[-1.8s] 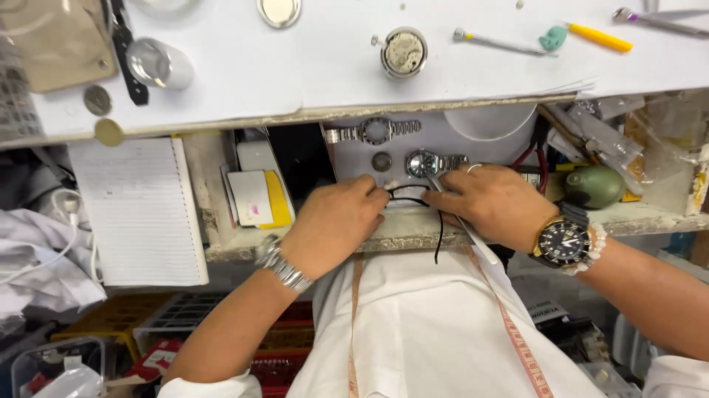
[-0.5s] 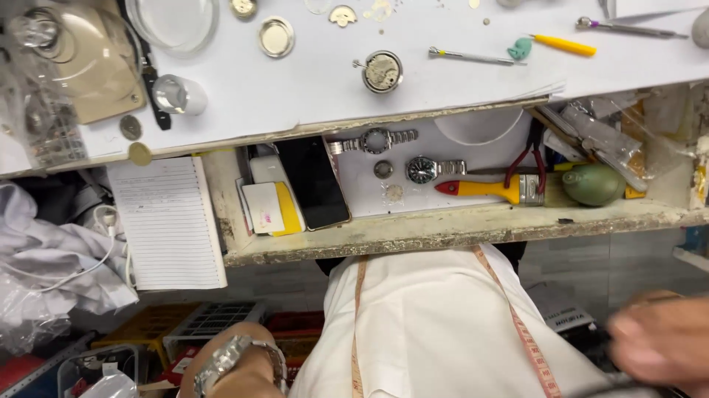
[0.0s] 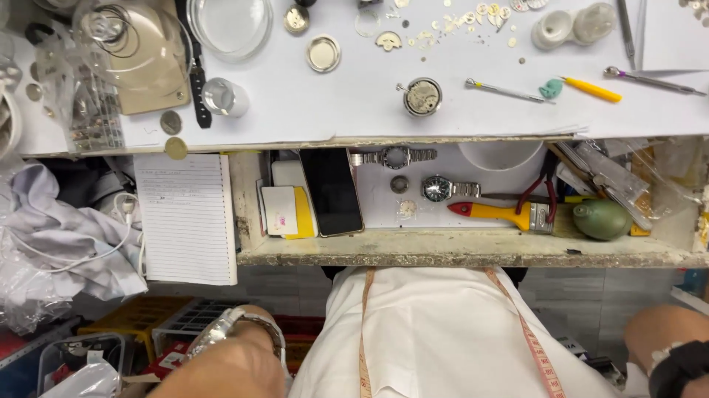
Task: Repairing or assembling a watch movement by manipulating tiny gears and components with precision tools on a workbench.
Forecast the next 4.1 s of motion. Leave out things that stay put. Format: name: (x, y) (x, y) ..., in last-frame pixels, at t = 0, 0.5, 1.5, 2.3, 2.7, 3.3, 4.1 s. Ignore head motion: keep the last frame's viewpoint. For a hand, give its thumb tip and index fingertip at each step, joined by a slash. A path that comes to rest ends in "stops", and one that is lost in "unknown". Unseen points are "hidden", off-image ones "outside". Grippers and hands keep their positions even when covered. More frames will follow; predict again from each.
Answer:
steel tweezers: hidden hidden (485, 220) (480, 173) (481, 174) (501, 153) (494, 158)
small screwdriver with yellow band: (508, 92) (508, 92) (438, 193) (369, 98) (372, 100) (362, 86) (374, 82)

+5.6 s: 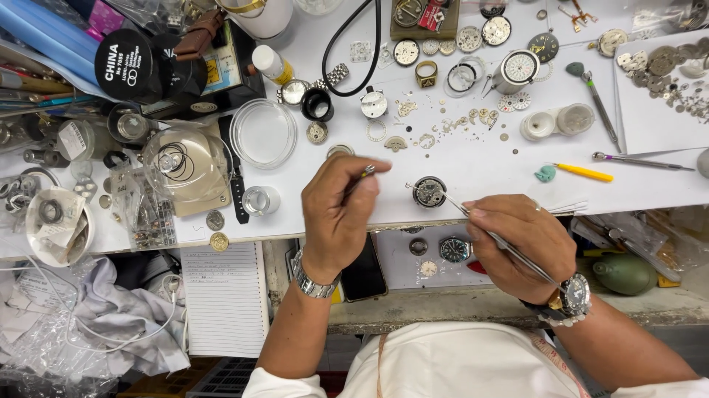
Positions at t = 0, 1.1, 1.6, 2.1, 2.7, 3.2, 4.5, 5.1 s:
steel tweezers: (505, 244) (532, 240) (525, 234) (523, 233) (545, 237) (514, 251) (546, 205) (579, 228)
small screwdriver with yellow band: (363, 174) (395, 170) (388, 190) (390, 192) (394, 191) (400, 185) (368, 181) (374, 181)
teal putty lump: (545, 174) (545, 174) (545, 174) (545, 174) (545, 174) (545, 174) hidden (544, 203)
left hand: (373, 176)/(385, 165) (445, 219)/(402, 171) (445, 215)/(393, 189) (443, 212)/(395, 189) (441, 206)/(395, 191) (445, 206)/(406, 181) (376, 185)/(372, 172) (387, 185)/(381, 174)
right hand: (474, 220)/(475, 214) (488, 216)/(495, 208) (476, 212)/(483, 206) (477, 211)/(483, 208) (501, 215)/(509, 206) (494, 237)/(491, 230) (542, 179)/(544, 170) (536, 210)/(542, 194)

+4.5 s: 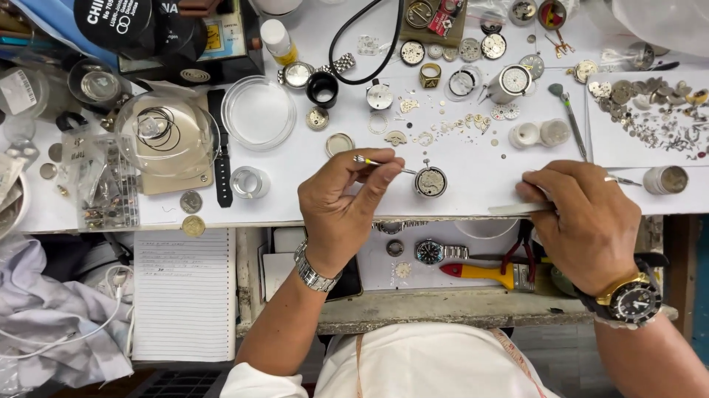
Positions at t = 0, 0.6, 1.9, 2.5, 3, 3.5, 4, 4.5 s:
steel tweezers: (532, 207) (568, 224) (473, 202) (446, 204) (452, 201) (448, 198) (437, 195) (501, 180)
teal putty lump: hidden (532, 202) (444, 183) hidden hidden hidden hidden hidden
right hand: (529, 182)/(532, 175) (529, 208)/(535, 193) (458, 185)/(446, 181) (446, 193)/(432, 184) (453, 193)/(434, 181) (456, 190)/(437, 180) (448, 184)/(429, 172) (492, 181)/(481, 170)

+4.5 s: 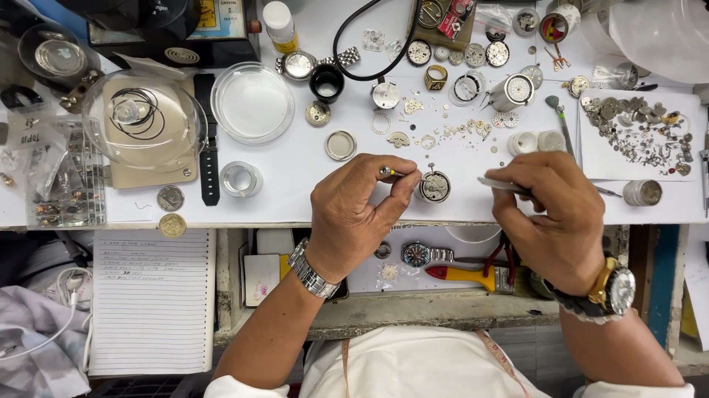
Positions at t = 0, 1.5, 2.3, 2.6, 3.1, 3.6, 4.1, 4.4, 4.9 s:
steel tweezers: (510, 187) (498, 199) (503, 200) (508, 214) (501, 247) (501, 248) (500, 248) (501, 249) (583, 212)
small screwdriver with yellow band: (399, 174) (404, 153) (406, 154) (409, 158) (409, 164) (410, 166) (422, 175) stops
left hand: (416, 175)/(408, 168) (415, 154)/(410, 146) (415, 154)/(410, 147) (419, 158)/(414, 148) (421, 167)/(421, 155) (421, 170)/(420, 156) (436, 180)/(437, 165) stops
right hand: (500, 187)/(491, 176) (480, 181)/(481, 175) (485, 182)/(481, 174) (491, 194)/(491, 190) (480, 231)/(480, 239) (480, 236)/(480, 242) (480, 235)/(479, 242) (483, 234)/(481, 242) (558, 199)/(567, 182)

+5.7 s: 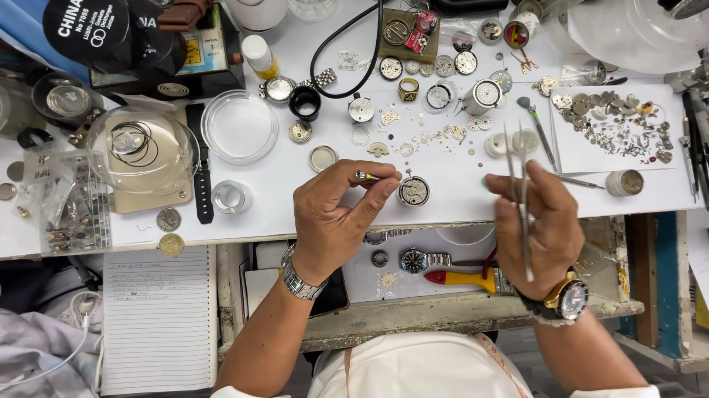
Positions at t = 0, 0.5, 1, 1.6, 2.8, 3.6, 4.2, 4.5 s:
steel tweezers: (521, 205) (471, 206) (475, 205) (476, 205) (469, 241) (495, 235) (478, 241) (476, 242)
right hand: (503, 196)/(527, 172) (455, 190)/(458, 183) (456, 189)/(461, 184) (458, 188)/(461, 182) (452, 231)/(450, 232) (471, 225)/(475, 219) (457, 230)/(458, 231) (456, 230)/(454, 230)

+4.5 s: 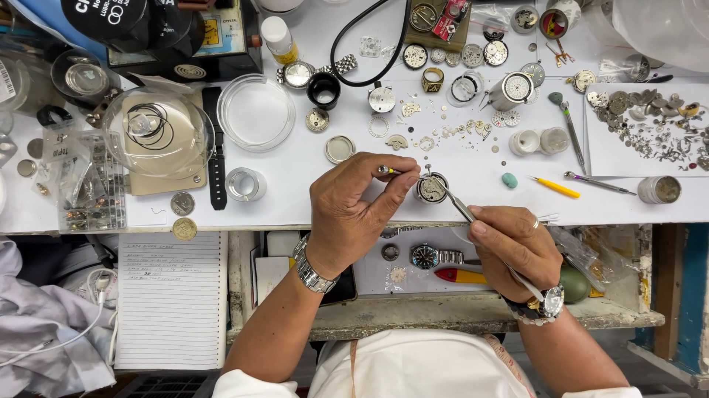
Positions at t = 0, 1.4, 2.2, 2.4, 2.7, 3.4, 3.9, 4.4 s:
steel tweezers: (493, 243) (492, 241) (513, 223) (515, 216) (491, 213) (488, 209) (497, 245) (486, 243)
right hand: (472, 230)/(470, 230) (470, 227)/(472, 228) (499, 210)/(512, 197) (501, 208)/(511, 195) (478, 203)/(485, 195) (478, 196)/(479, 194) (489, 235)/(489, 240) (472, 235)/(473, 245)

